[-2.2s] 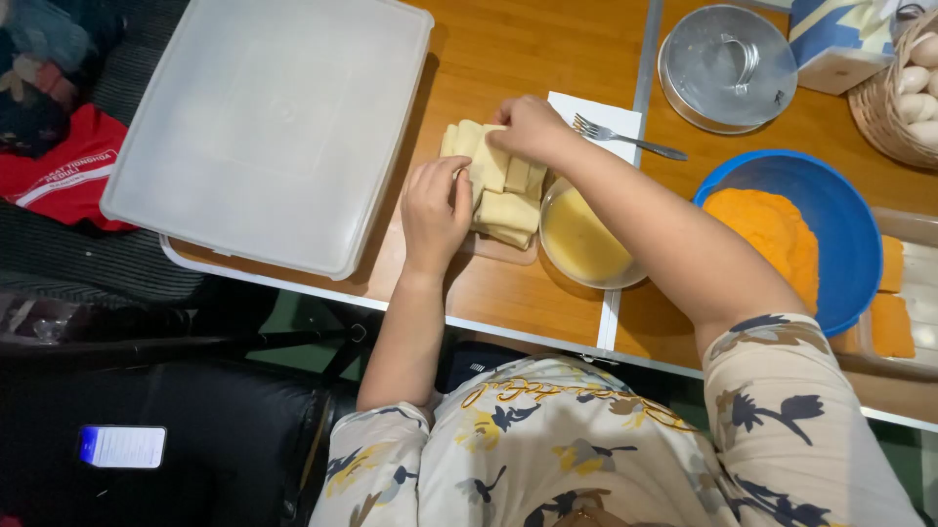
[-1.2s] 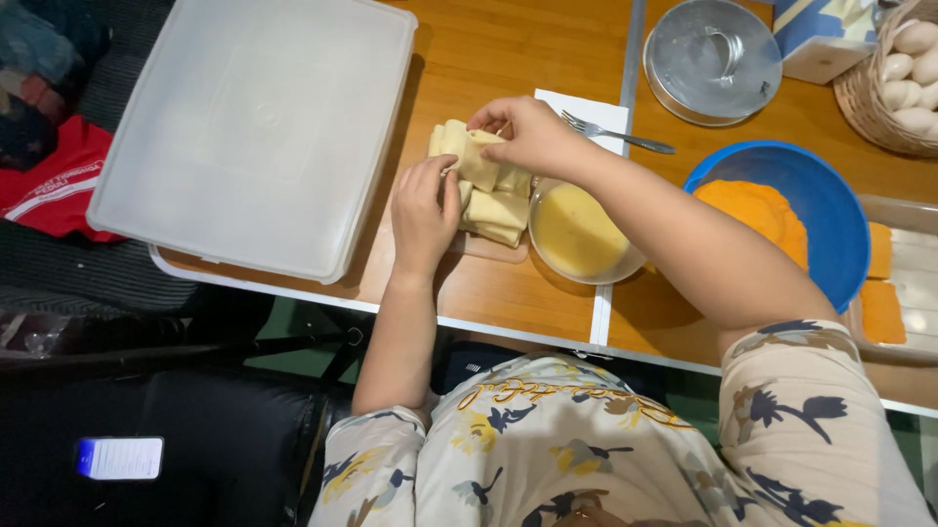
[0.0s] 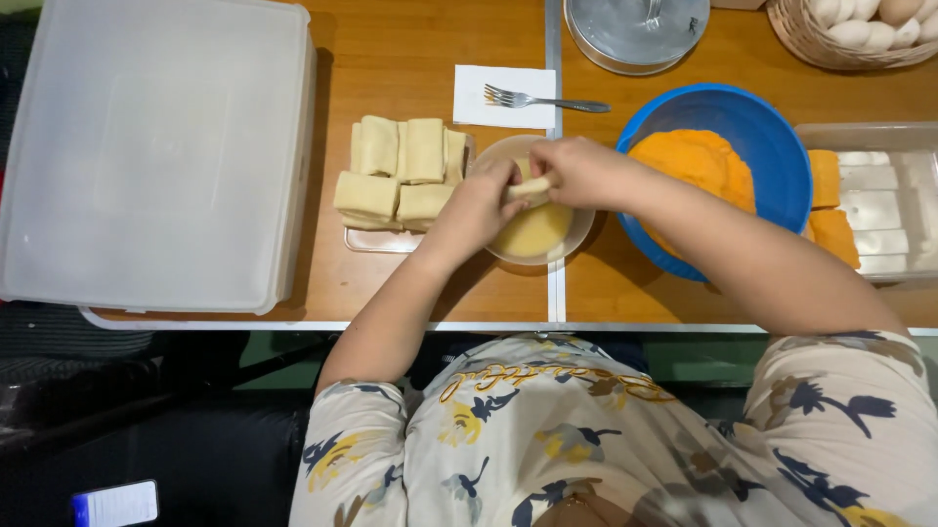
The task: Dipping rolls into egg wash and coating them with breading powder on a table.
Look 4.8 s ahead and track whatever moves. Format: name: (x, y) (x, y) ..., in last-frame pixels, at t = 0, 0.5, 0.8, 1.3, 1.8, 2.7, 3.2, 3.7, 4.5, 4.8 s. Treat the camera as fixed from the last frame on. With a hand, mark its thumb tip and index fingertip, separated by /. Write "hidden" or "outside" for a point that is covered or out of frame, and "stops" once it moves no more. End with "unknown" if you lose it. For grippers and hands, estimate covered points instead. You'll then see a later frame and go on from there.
pale folded dough roll: (528, 189) (528, 209) (525, 212) (525, 212) (525, 212) (525, 212) (525, 212) (525, 212) (525, 212) (523, 220)
metal fork: (545, 101) (545, 101) (545, 101) (540, 111) (541, 110) (562, 150) (565, 148) (549, 153) (568, 142) (550, 160)
left hand: (527, 203)/(513, 180) (516, 211)/(509, 197) (507, 195)/(508, 173) (497, 175)/(496, 154) (496, 173)/(494, 154) (490, 167)/(487, 155) (491, 170)/(490, 158) (492, 173)/(488, 156) stops
right hand: (550, 192)/(539, 172) (550, 205)/(543, 191) (558, 146)/(548, 144) (554, 114)/(552, 103) (556, 125)/(554, 112) (603, 152)/(596, 138) (595, 142)/(586, 137) (565, 149)/(563, 146) (604, 137)/(604, 133) (563, 150)/(558, 150)

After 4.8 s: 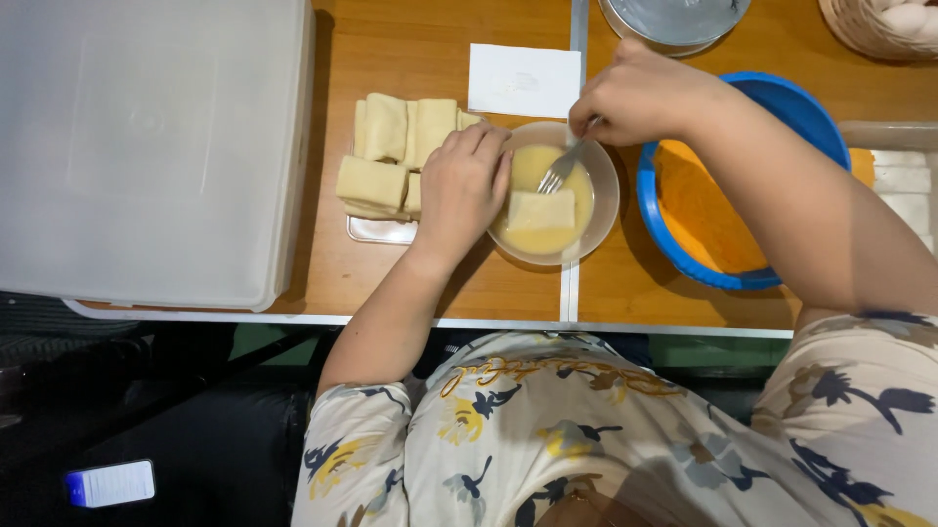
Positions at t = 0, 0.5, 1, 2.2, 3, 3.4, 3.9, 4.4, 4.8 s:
pale folded dough roll: (542, 211) (532, 227) (525, 242) (527, 221) (541, 193) stops
metal fork: (577, 148) (572, 157) (568, 198) (563, 223) (586, 208) (566, 253) (570, 257) (568, 249) (568, 232)
right hand: (589, 132)/(582, 132) (598, 148)/(585, 145) (601, 203)/(593, 199) (587, 243)/(588, 235) (614, 223)/(610, 214) (599, 274)/(593, 256) (594, 269)/(592, 256) (600, 262)/(595, 251) (605, 252)/(604, 243)

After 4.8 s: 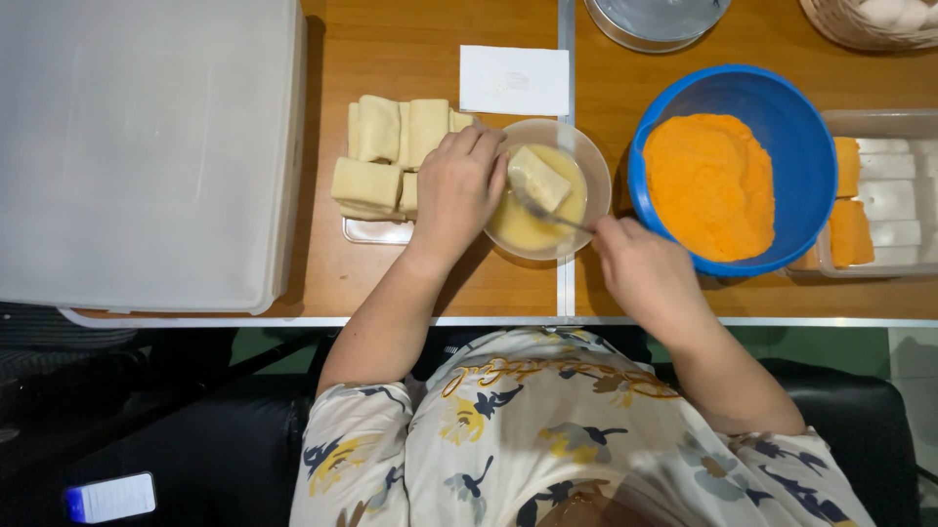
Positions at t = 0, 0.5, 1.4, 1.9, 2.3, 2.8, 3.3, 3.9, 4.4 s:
metal fork: (564, 221) (561, 218) (568, 225) (573, 248) (567, 246) (580, 228) (602, 234) (597, 157) (617, 150)
right hand: (601, 241)/(600, 232) (591, 244)/(583, 226) (602, 252)/(597, 234) (613, 274)/(597, 253) (601, 271)/(584, 248) (623, 264)/(606, 238) (631, 264)/(622, 253) (633, 181)/(623, 165) (670, 171)/(651, 151)

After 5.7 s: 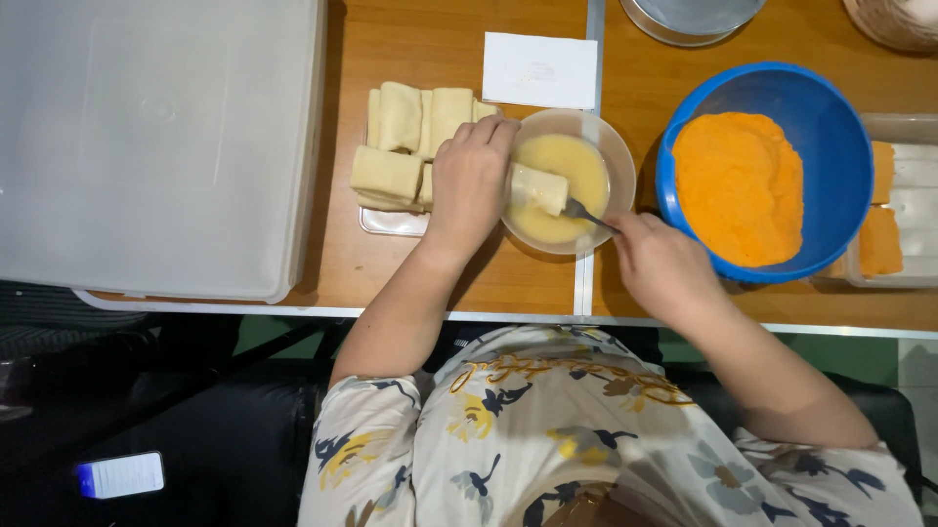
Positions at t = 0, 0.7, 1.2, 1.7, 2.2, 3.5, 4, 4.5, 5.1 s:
pale folded dough roll: (536, 189) (536, 185) (527, 178) (527, 182) (525, 178) (527, 177) (557, 155) (567, 158) (574, 154)
metal fork: (601, 222) (590, 228) (577, 205) (578, 206) (576, 197) (577, 200) (612, 190) (621, 192) (628, 189)
left hand: (502, 155)/(514, 121) (504, 161)/(515, 142) (508, 156)/(512, 141) (495, 154)/(511, 122) (491, 156)/(507, 113) stops
right hand: (620, 237)/(612, 223) (605, 236)/(602, 223) (584, 214)/(590, 212) (585, 215)/(593, 213) (582, 207)/(591, 207) (585, 210)/(591, 209) (624, 203)/(630, 202) (634, 203)/(641, 200) (639, 201)/(647, 198)

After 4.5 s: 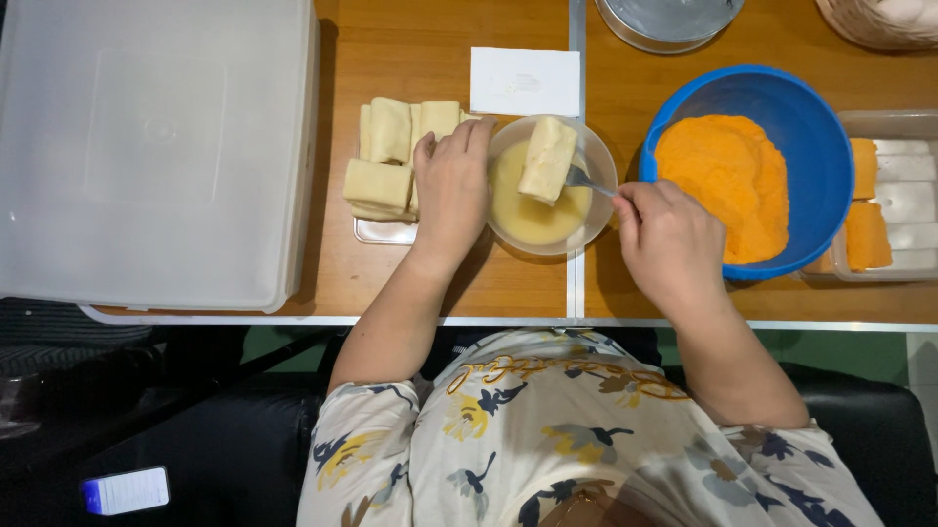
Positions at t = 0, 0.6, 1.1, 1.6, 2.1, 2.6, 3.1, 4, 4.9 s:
left hand: (473, 161)/(487, 117) (472, 162)/(487, 118) (503, 158)/(508, 142) (519, 163)/(523, 148) stops

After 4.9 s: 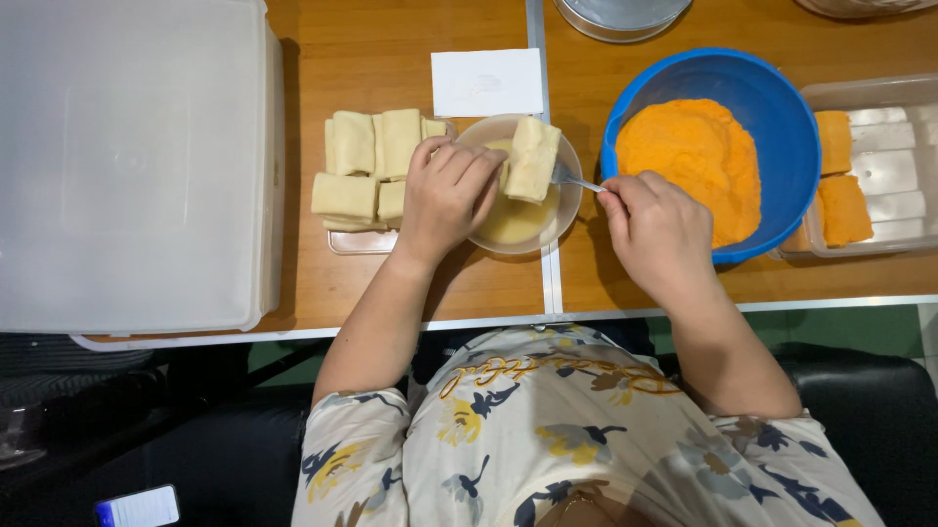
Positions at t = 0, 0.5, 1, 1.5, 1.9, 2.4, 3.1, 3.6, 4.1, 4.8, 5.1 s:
pale folded dough roll: (531, 160) (535, 159) (653, 127) (678, 180) (686, 170) stops
metal fork: (589, 186) (593, 187) (729, 171) (756, 212) (801, 202) (813, 201) (557, 53) (534, 71) stops
left hand: (495, 168)/(499, 156) (494, 169)/(498, 157) (531, 167)/(536, 148) (632, 194)/(647, 172) (619, 200)/(631, 177) (599, 213)/(614, 192) (581, 253)/(605, 240) (578, 249)/(601, 234) (636, 177)/(648, 133) (672, 77)/(659, 95) (689, 78)/(680, 96)
right hand: (602, 196)/(611, 192) (605, 195)/(613, 194) (744, 179)/(746, 172) (756, 221)/(771, 221) (811, 228)/(830, 228) (832, 214)/(848, 218) (595, 48)/(599, 39) (557, 70)/(558, 59) (718, 67)/(709, 47) (745, 96)/(698, 108) (772, 81)/(732, 82)

